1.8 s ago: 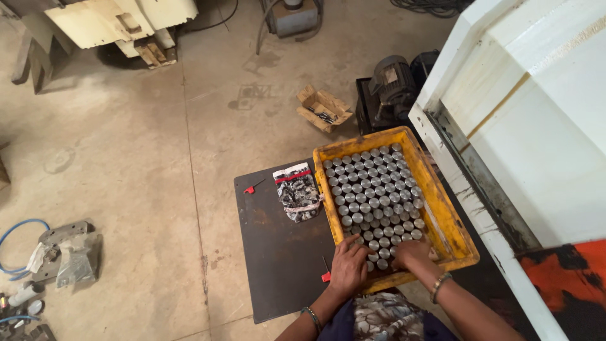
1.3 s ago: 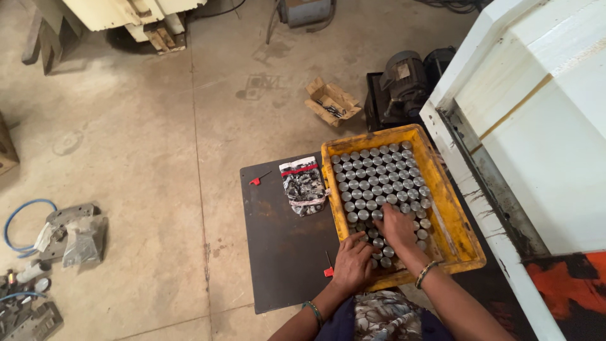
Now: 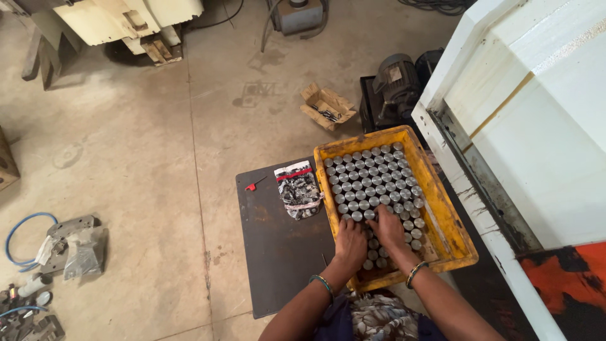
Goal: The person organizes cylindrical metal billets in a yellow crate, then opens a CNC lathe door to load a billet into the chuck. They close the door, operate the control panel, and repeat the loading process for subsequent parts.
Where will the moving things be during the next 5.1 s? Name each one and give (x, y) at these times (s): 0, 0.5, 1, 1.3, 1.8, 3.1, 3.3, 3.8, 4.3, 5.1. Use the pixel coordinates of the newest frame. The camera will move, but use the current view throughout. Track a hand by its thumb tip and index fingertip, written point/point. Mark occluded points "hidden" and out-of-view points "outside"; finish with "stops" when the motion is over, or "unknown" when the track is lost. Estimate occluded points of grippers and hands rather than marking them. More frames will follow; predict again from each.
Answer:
left hand: (362, 242)/(360, 233) (362, 238)/(360, 226) (360, 243)/(355, 230) (346, 234)/(351, 215) (357, 235)/(363, 226) stops
right hand: (367, 221)/(376, 211) (365, 223)/(377, 211) (368, 224)/(375, 210) (379, 253)/(384, 250) (381, 256)/(380, 248) (382, 219)/(389, 204) (379, 216)/(382, 204) (380, 221)/(387, 211) (365, 272)/(377, 262) (369, 268)/(377, 261)

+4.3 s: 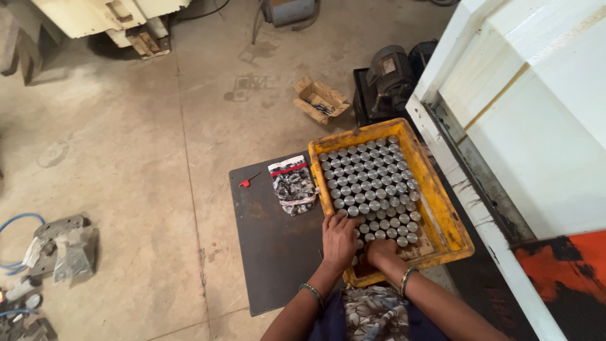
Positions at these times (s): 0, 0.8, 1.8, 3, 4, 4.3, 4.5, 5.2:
left hand: (351, 231)/(359, 222) (352, 231)/(359, 221) (353, 229)/(360, 222) (349, 231)/(356, 217) (349, 231)/(358, 219) (349, 231)/(358, 219) (350, 230)/(358, 219) (368, 245)/(372, 238)
right hand: (361, 265)/(372, 255) (365, 261)/(372, 254) (385, 209)/(396, 200) (367, 273)/(368, 268) (404, 218)/(408, 205) (397, 205)/(404, 193) (399, 203)/(403, 197) (441, 234)/(440, 224)

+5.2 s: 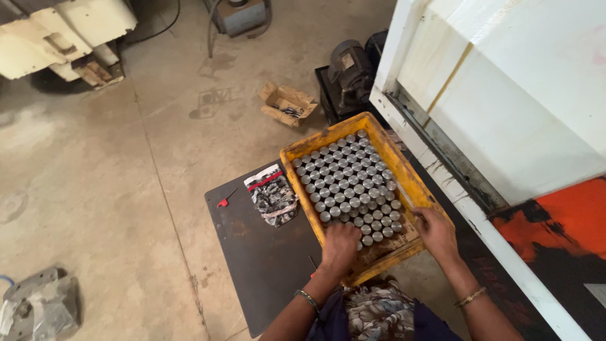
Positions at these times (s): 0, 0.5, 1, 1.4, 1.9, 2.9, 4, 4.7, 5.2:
left hand: (352, 243)/(355, 236) (381, 234)/(388, 224) (375, 246)/(381, 235) (374, 258)/(378, 256) (358, 263)/(351, 263) (359, 286)/(356, 272) (356, 287)/(357, 274) (334, 278)/(323, 259) (334, 277)/(323, 259)
right hand: (418, 220)/(415, 210) (422, 218)/(419, 210) (421, 221)/(417, 214) (411, 226)/(407, 216) (398, 219)/(388, 215) (393, 217)/(392, 215) (362, 249)/(349, 236) (352, 243)/(339, 237) (362, 233)/(355, 230)

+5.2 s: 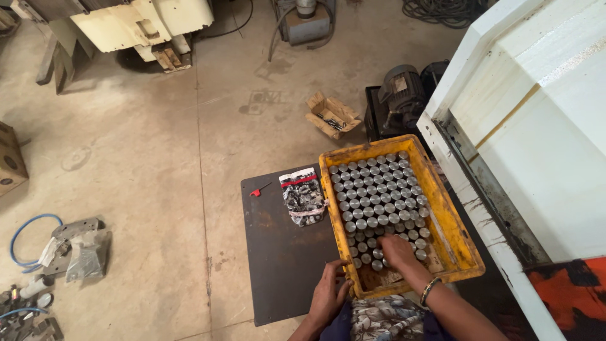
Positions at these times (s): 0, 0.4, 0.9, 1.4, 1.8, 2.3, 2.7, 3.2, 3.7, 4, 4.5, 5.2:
red sliding lathe door: (571, 298) (571, 298) (571, 298) (571, 298) (571, 298) (571, 298) (571, 298) outside outside outside outside outside
right hand: (388, 249)/(381, 244) (385, 252)/(385, 248) (382, 259)/(380, 254) outside outside outside outside outside outside outside outside outside

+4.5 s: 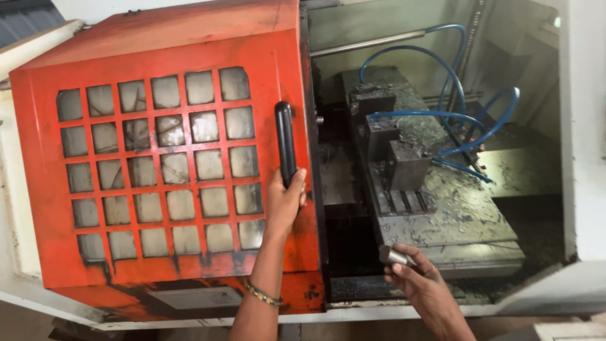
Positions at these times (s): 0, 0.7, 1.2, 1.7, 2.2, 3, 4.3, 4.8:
red sliding lathe door: (159, 166) (164, 167) (145, 179) (141, 174) (142, 180) (138, 177) (133, 170) (131, 178)
raw steel billet: (394, 256) (340, 130) (340, 125) (340, 121) (329, 116) (325, 116) (333, 111) (330, 113)
machined steel billet: (319, 120) (319, 120) (324, 119) (332, 133) (331, 132) hidden hidden hidden
left hand: (304, 169)/(302, 172) (288, 166)/(270, 152) (264, 177)/(247, 167) (258, 177)/(241, 168) (260, 176)/(242, 167) (260, 174)/(243, 166) (255, 177)/(240, 171) (256, 182)/(241, 177)
right hand: (397, 262)/(394, 246) (343, 138)/(343, 133) (330, 118)/(330, 127) (348, 124)/(339, 126) (335, 123)/(335, 124) (332, 120)/(332, 124) (337, 118)/(338, 129) (334, 118)/(335, 129)

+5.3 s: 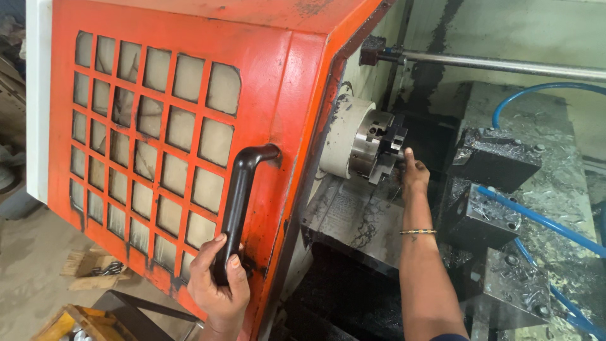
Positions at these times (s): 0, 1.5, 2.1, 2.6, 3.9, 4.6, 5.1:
red sliding lathe door: (144, 150) (173, 141) (286, 119) (317, 164) (368, 199) (312, 232) (312, 232)
raw steel billet: (399, 154) (407, 166) hidden hidden hidden hidden hidden
machined steel billet: hidden (408, 320) outside hidden outside outside outside
left hand: (234, 252)/(220, 238) (271, 235)/(280, 229) (303, 234)/(305, 222) (413, 330)/(407, 291) outside outside outside
right hand: (409, 149)/(404, 162) (410, 294)/(401, 286) outside unknown

